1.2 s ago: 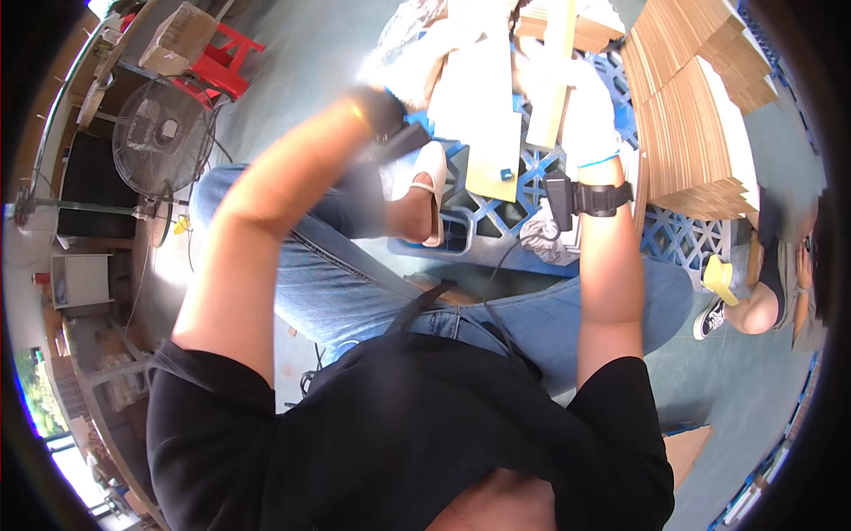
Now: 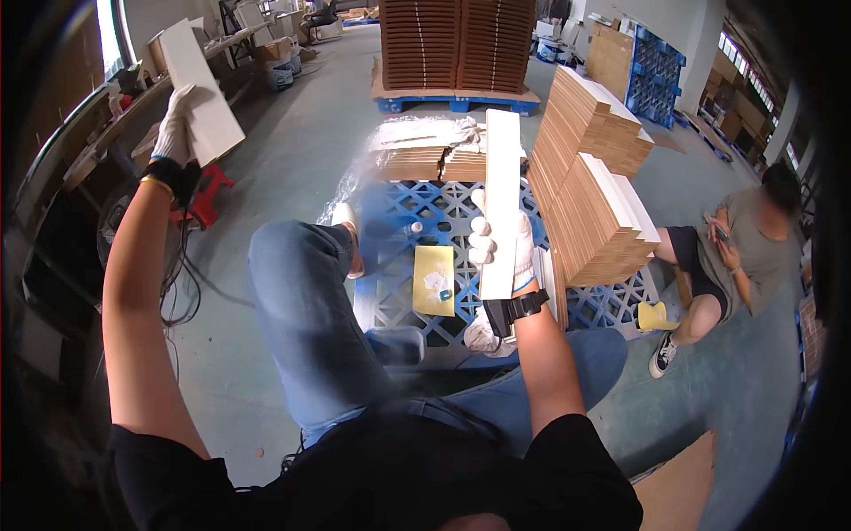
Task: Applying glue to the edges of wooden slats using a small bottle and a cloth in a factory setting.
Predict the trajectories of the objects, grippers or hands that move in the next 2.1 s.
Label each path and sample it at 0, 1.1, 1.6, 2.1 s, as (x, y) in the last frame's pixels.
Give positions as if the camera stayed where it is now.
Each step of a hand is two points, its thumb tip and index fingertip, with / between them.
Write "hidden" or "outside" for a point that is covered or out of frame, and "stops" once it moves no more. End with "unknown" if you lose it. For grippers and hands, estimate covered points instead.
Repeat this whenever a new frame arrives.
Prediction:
bunch of white wooden slats: (501, 203) (399, 266) (398, 276) (411, 281)
small blue tool: (445, 295) hidden (451, 294) (438, 227)
left hand: (191, 86)/(208, 83) (392, 256)/(401, 256) (399, 270)/(400, 272) (413, 283)/(403, 280)
right hand: (518, 211)/(479, 198) (393, 270)/(416, 256) (445, 300)/(456, 292) (440, 239)/(445, 228)

